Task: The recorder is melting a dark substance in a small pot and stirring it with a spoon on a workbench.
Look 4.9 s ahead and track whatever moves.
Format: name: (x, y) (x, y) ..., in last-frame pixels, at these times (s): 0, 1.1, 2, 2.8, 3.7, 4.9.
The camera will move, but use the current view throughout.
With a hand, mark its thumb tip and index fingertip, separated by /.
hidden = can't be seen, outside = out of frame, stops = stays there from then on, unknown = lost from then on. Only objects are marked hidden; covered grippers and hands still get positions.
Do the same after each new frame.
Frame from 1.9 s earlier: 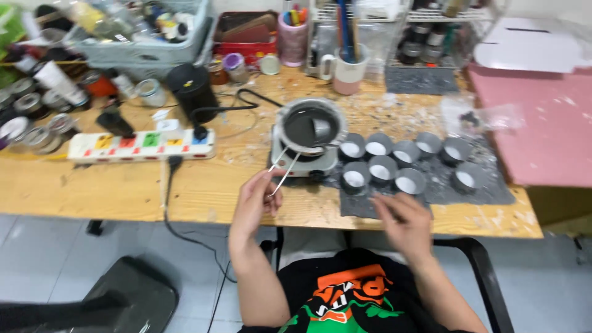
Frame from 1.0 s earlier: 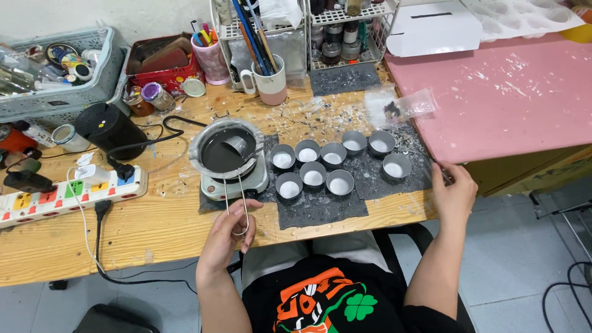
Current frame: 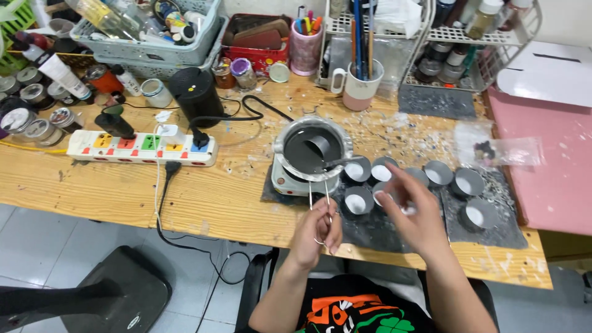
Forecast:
metal spoon: (339, 163) (342, 147) (319, 146) (328, 143) (323, 143) (337, 168)
small metal cup: (317, 147) (308, 151) (310, 143) (311, 151) (313, 156) (315, 165)
right hand: (379, 196)/(388, 166) (364, 137)/(355, 137) (331, 164)/(319, 152) (339, 153)/(334, 148) (329, 139)/(326, 138) (362, 187)/(359, 184)

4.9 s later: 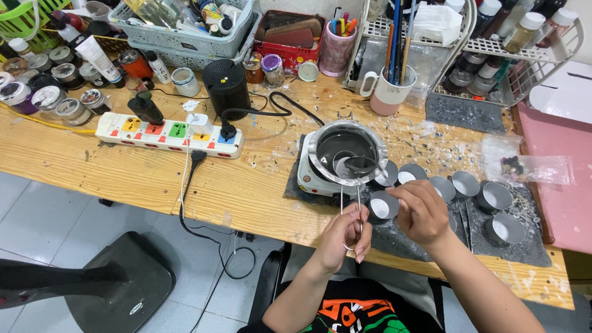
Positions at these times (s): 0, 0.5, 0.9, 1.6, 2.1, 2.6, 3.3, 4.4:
metal spoon: (372, 171) (375, 157) (368, 151) (385, 149) (375, 152) (386, 154) stops
metal tweezers: (465, 227) (465, 227) (465, 227) (465, 227) (465, 227) (465, 227) (494, 215) (369, 156)
small metal cup: (348, 166) (354, 164) (354, 159) (351, 154) (357, 156) (338, 161) (338, 161) (344, 164)
right hand: (397, 193)/(395, 189) (400, 166)/(397, 164) (384, 159)/(381, 159) (421, 133)/(404, 139) (387, 157)/(382, 154) (484, 187)/(488, 180) (490, 233)/(502, 227) (384, 167)/(387, 164)

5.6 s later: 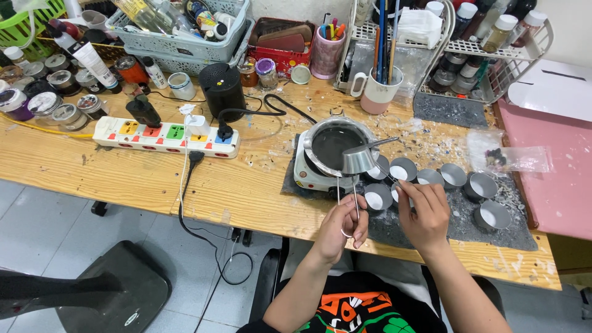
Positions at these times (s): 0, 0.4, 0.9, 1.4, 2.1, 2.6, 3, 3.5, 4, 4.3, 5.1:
metal tweezers: (387, 176) (388, 178) (391, 181) (389, 177) (394, 171) (406, 133) (410, 119) (403, 168) (409, 172) (465, 173) (487, 189)
small metal cup: (358, 161) (359, 161) (360, 161) (360, 160) (358, 153) (367, 130) (375, 120) (361, 160) (371, 164) (421, 167) (458, 204)
right hand: (400, 187)/(402, 182) (397, 189)/(401, 184) (396, 188)/(401, 185) (397, 186)/(402, 184) (400, 178)/(404, 177) (412, 140)/(415, 139) (418, 128)/(420, 126) (410, 178)/(412, 170) (413, 181)/(416, 176) (463, 184)/(468, 182) (493, 206)/(500, 204)

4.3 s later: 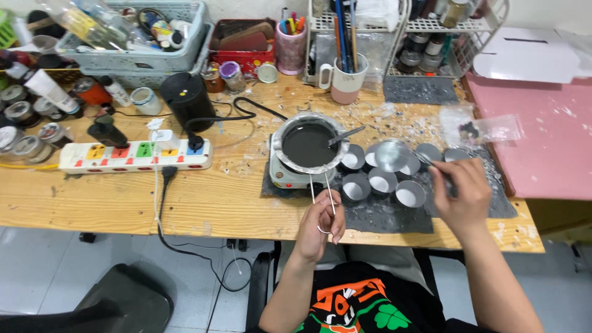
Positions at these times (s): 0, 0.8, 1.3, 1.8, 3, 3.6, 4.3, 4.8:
metal spoon: (345, 135) (345, 135) (345, 135) (329, 125) (331, 140) (328, 133) (326, 133) (334, 146)
metal tweezers: (426, 160) (459, 175) hidden hidden hidden hidden hidden hidden
small metal cup: (391, 155) (432, 186) stops
right hand: (433, 168)/(437, 164) (467, 184)/(473, 181) (404, 168)/(410, 148) (341, 132)/(333, 124) (350, 138)/(343, 136) (343, 121)/(335, 125) (344, 142)/(337, 137) (354, 134)/(344, 138)

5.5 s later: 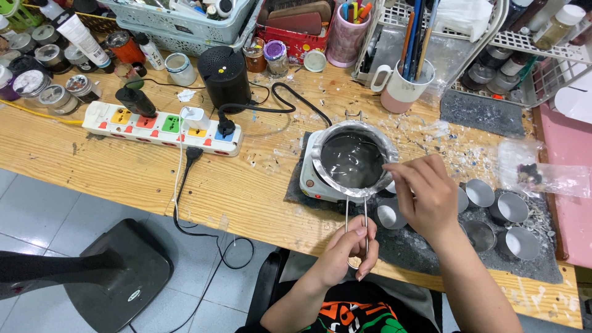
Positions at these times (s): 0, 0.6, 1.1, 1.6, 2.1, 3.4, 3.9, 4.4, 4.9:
metal spoon: (379, 166) (386, 157) (401, 151) (383, 168) (382, 164) (390, 187) (387, 192) stops
right hand: (393, 171)/(389, 167) (417, 148)/(402, 149) (443, 156)/(431, 160) (402, 183)/(396, 174) (409, 157)/(396, 156) (424, 205)/(419, 203) (416, 217)/(411, 216) (416, 224)/(407, 220) (417, 225)/(410, 222)

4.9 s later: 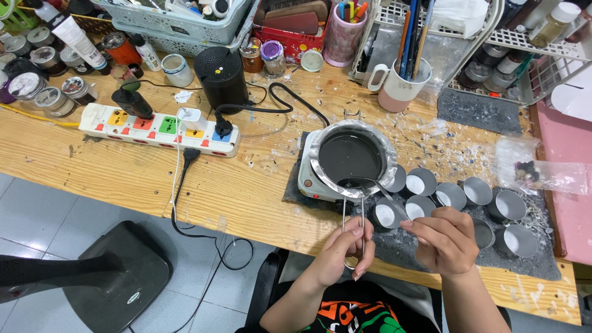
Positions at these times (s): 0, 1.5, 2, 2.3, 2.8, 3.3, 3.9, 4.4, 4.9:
metal spoon: (385, 194) (393, 175) outside outside (415, 159) (382, 176) (388, 164) (381, 162) (371, 159)
right hand: (415, 224)/(408, 221) (443, 165)/(427, 169) outside outside (452, 192)/(444, 185) (405, 169)/(394, 171) (424, 160)/(411, 160) (397, 167)/(391, 164) (413, 147)/(399, 149)

